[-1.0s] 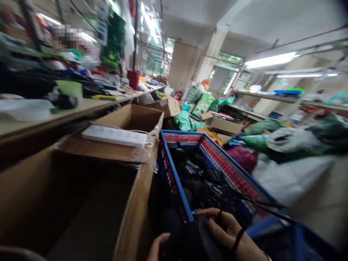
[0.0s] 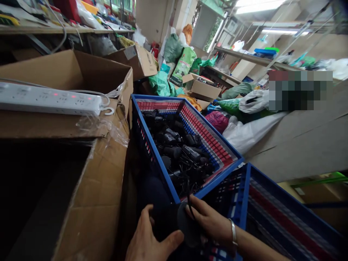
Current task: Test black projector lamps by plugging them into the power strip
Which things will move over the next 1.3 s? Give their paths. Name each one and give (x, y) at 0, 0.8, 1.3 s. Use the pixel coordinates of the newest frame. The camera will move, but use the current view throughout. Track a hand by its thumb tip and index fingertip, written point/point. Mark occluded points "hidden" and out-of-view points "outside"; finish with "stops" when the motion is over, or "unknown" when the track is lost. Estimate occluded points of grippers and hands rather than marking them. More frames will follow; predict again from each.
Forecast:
left hand: (177, 225)/(154, 205) (186, 238)/(172, 206) unknown

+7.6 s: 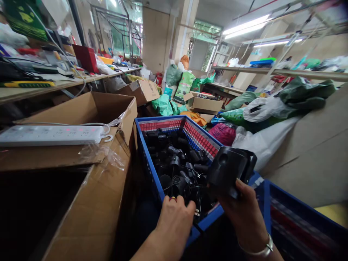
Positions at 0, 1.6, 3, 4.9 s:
black projector lamp with cord: (231, 173) (213, 149) hidden (156, 229)
left hand: (184, 215)/(192, 210) (186, 203)/(189, 203) (168, 192)/(174, 196) (124, 219)/(135, 193)
right hand: (230, 184)/(224, 179) (212, 155)/(207, 152) (192, 188)/(193, 197) (183, 228)/(154, 209)

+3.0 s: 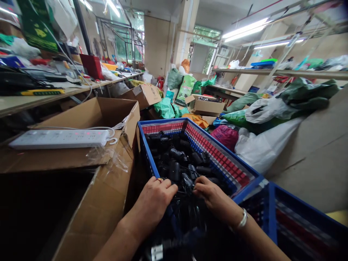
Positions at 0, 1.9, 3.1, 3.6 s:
black projector lamp with cord: hidden (159, 226) (68, 229) (48, 220)
left hand: (170, 192)/(176, 197) (130, 214)/(139, 192) (32, 242)/(41, 226) (15, 239)/(31, 227)
right hand: (194, 189)/(195, 198) (184, 225)/(156, 209) (76, 238)/(97, 178) unknown

